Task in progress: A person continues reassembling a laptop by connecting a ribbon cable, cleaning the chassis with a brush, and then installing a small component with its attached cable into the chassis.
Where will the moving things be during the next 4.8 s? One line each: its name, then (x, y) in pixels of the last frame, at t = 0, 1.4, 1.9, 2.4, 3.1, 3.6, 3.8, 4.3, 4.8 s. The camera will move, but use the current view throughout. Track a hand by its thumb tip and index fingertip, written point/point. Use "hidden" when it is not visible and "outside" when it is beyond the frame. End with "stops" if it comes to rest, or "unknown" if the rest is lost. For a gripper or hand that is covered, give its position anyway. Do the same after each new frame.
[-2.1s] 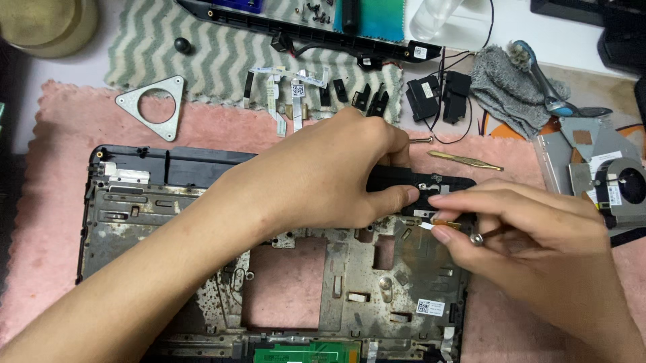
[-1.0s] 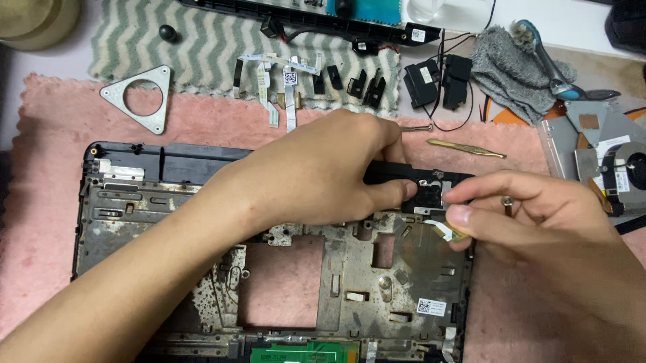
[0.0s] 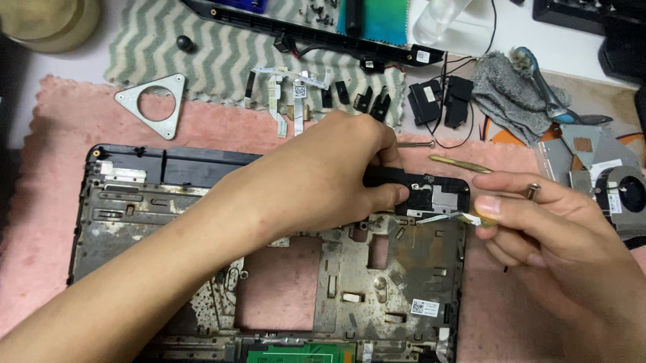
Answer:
small yellow circuit board with white ribbon cable: (478, 218) (455, 199) (448, 193) (443, 188) (440, 180) (451, 196) (461, 201) (461, 198) (433, 195)
thin metal precision screwdriver: (529, 198) (498, 208) (495, 205) (485, 204) (476, 199) (481, 204) (489, 204) stops
left hand: (403, 197)/(385, 189) (417, 217)/(415, 216) (421, 223)/(414, 216) (423, 221)/(414, 211) (401, 215)/(407, 220) (426, 209)/(414, 221) (427, 201)/(413, 202) (414, 219)/(404, 211) (428, 193)/(413, 192)
right hand: (484, 207)/(474, 186) (442, 209)/(442, 189) (446, 212)/(451, 160) (438, 212)/(445, 157) (431, 202)/(433, 159) (433, 210)/(441, 149) (443, 209)/(439, 178) (437, 206)/(433, 189) (443, 199)/(438, 184)

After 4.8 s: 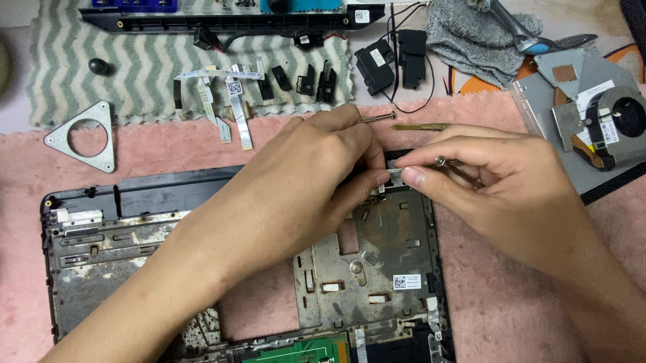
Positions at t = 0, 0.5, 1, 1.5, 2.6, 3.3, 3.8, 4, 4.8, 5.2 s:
small yellow circuit board with white ribbon cable: (396, 173) (400, 187) (428, 167) (466, 170) (397, 94) (387, 112) (394, 143) (394, 143) (377, 150) (376, 141)
thin metal precision screwdriver: (456, 171) (439, 198) (461, 187) (498, 173) (497, 141) (474, 164) (441, 197) (438, 199) (426, 196) (432, 186)
left hand: (386, 175)/(372, 176) (381, 175)/(354, 153) (369, 176)/(364, 171) (412, 180)/(420, 215) (385, 174)/(387, 145) (382, 118)/(402, 94) (391, 143)/(405, 131) (392, 140)/(407, 129) (364, 149)/(358, 159) (365, 138)/(357, 148)
right hand: (409, 174)/(402, 159) (384, 196)/(382, 188) (406, 179)/(402, 179) (427, 187)/(422, 180) (431, 146)/(426, 130) (410, 177)/(404, 161) (410, 200)/(415, 196) (410, 196)/(414, 194) (393, 203)/(396, 199) (386, 208)/(392, 199)

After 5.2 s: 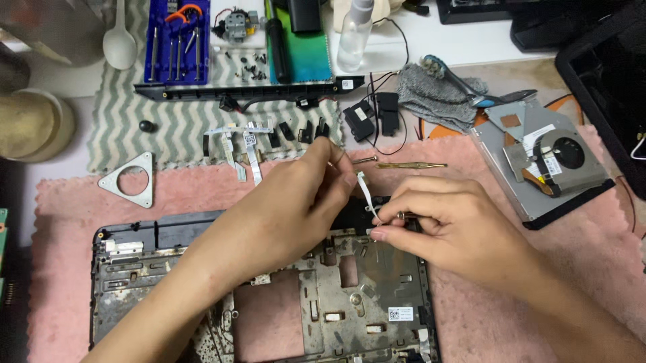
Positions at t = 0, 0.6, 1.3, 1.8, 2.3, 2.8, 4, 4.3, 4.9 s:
small yellow circuit board with white ribbon cable: (361, 182) (367, 195) (368, 207) (375, 214) (381, 215) (381, 214) (377, 217) stops
thin metal precision screwdriver: (408, 216) (422, 215) (424, 217) (430, 211) (436, 209) (444, 212) stops
left hand: (352, 180)/(346, 187) (350, 194)/(354, 203) (356, 202)/(359, 214) (364, 209)/(365, 224) (364, 193)/(373, 188) (360, 195)/(371, 191) (357, 208)/(373, 195) (366, 214)/(377, 195) (370, 221)/(377, 193)
right hand: (372, 235)/(377, 227) (389, 230)/(388, 228) (381, 235)/(382, 239) (390, 218)/(390, 218) (393, 214)/(388, 207) (395, 212)/(392, 216) (392, 215)/(388, 218) (390, 217)/(386, 221) (384, 217)/(388, 215)

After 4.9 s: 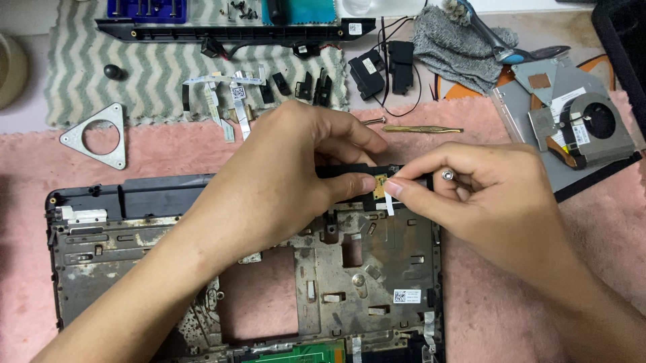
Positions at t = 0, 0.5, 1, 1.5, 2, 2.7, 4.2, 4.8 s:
small yellow circuit board with white ribbon cable: (384, 188) (384, 189) (385, 188) (384, 190) (381, 188) (381, 187) (376, 187) (376, 198)
thin metal precision screwdriver: (459, 180) (458, 182) (454, 179) (444, 187) (530, 91) (501, 185) (402, 173) (434, 163)
tiny black screw: hidden hidden hidden hidden (476, 151) (473, 177) (374, 175) (398, 167)
left hand: (378, 189)/(387, 158) (378, 190)/(386, 154) (378, 202)/(390, 154) (376, 191)/(386, 158) (371, 197)/(388, 184) (366, 199)/(385, 180) (369, 202)/(372, 171) (394, 172)/(399, 174)
right hand: (392, 185)/(397, 183) (391, 188)/(391, 169) (396, 195)/(391, 178) (397, 193)/(387, 185) (535, 64)/(497, 75) (478, 181)/(473, 177) (395, 176)/(380, 173) (407, 168)/(408, 157)

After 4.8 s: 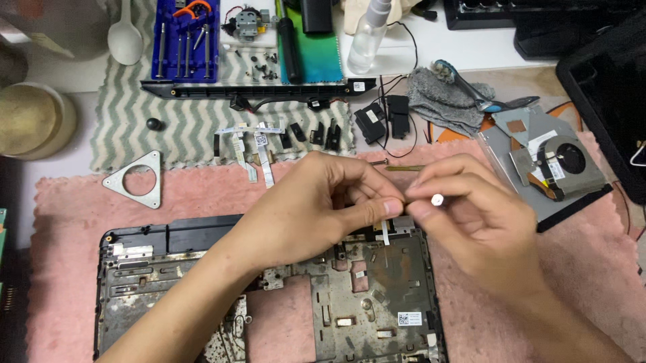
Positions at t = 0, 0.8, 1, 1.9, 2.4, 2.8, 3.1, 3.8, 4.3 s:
thin metal precision screwdriver: (434, 201) (449, 219) (443, 218) (422, 207) (419, 203) (411, 203) (390, 214) hidden hidden
left hand: (401, 209)/(405, 210) (376, 218)/(373, 221) (370, 219)/(370, 220) (368, 217)/(372, 210) (367, 221)/(373, 216) (369, 221)/(370, 219) (370, 224)/(373, 217) (364, 219)/(361, 216) (366, 225)/(367, 218)
right hand: (410, 204)/(412, 195) (439, 225)/(417, 213) (418, 224)/(411, 208) (392, 210)/(403, 190) (393, 202)/(402, 178) (385, 204)/(405, 183) (398, 204)/(387, 173) (373, 203)/(415, 204) (377, 221)/(380, 194)

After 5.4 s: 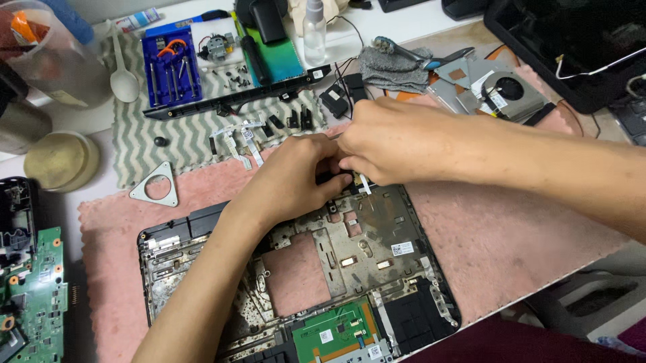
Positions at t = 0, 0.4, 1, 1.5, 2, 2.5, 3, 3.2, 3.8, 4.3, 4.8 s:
thin metal precision screwdriver: hidden (358, 168) (394, 134) (391, 161) (396, 171) (392, 165) (391, 159) (391, 161) (390, 170) (391, 171) (402, 131)
left hand: (343, 179)/(338, 177) (352, 183)/(352, 170) (359, 181)/(353, 170) (356, 176)/(354, 164) (353, 178)/(352, 164) (357, 176)/(351, 173) (354, 203)/(351, 166) (353, 207)/(354, 168) (349, 187)/(356, 166) (351, 193)/(358, 173) (351, 192)/(356, 172)
right hand: (344, 163)/(367, 158) (360, 161)/(359, 156) (388, 156)/(375, 141) (373, 183)/(361, 160) (379, 189)/(375, 174) (376, 186)/(371, 176) (377, 180)/(369, 176) (380, 182)/(372, 177) (376, 182)/(371, 177) (377, 182)/(370, 178) (406, 143)/(385, 123)

